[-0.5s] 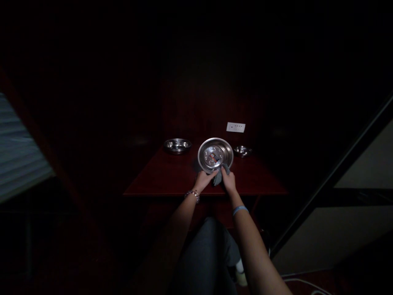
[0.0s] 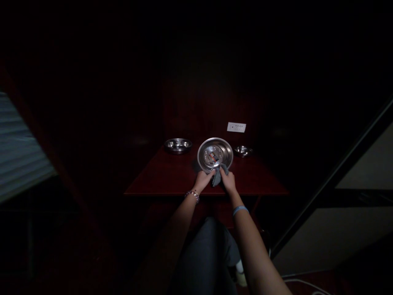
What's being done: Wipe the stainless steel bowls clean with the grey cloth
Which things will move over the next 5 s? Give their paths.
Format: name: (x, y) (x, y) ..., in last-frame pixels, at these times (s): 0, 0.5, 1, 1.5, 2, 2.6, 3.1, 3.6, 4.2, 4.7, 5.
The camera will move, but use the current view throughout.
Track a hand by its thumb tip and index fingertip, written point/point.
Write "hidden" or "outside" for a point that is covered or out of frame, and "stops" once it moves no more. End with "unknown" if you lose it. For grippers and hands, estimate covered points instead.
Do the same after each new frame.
left hand: (216, 171)/(215, 170) (212, 170)/(212, 168) (204, 163)/(207, 166) (213, 168)/(211, 165) (209, 168)/(209, 166) (203, 165)/(203, 163) (211, 169)/(206, 164) (209, 169)/(206, 164) stops

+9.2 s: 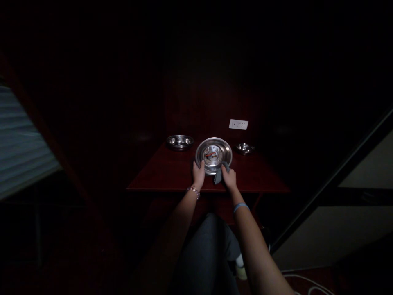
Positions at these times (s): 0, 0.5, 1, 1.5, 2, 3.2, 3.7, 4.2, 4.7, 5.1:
left hand: (204, 161)/(202, 158) (206, 164)/(204, 159) (204, 162)/(205, 159) (202, 161)/(205, 163) (202, 160)/(205, 164) (207, 164)/(205, 159) (212, 165)/(205, 159) (211, 164)/(207, 158) (205, 161)/(205, 158) (204, 161)/(204, 158)

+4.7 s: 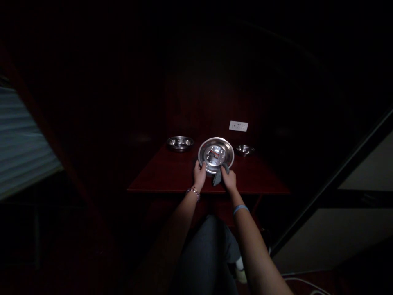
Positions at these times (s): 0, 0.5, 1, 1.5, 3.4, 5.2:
left hand: (205, 162)/(205, 159) (204, 162)/(204, 159) (212, 167)/(203, 157) (207, 164)/(205, 159) (207, 165)/(205, 159) (203, 162)/(202, 159)

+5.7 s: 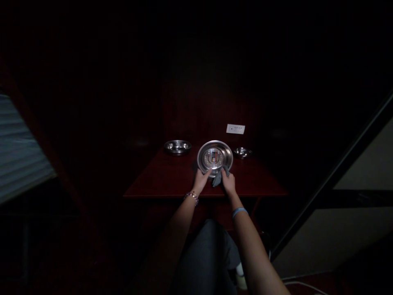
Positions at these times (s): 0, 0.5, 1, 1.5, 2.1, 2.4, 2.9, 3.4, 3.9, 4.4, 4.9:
left hand: (211, 169)/(207, 163) (203, 167)/(201, 163) (201, 165)/(200, 163) (206, 169)/(203, 164) stops

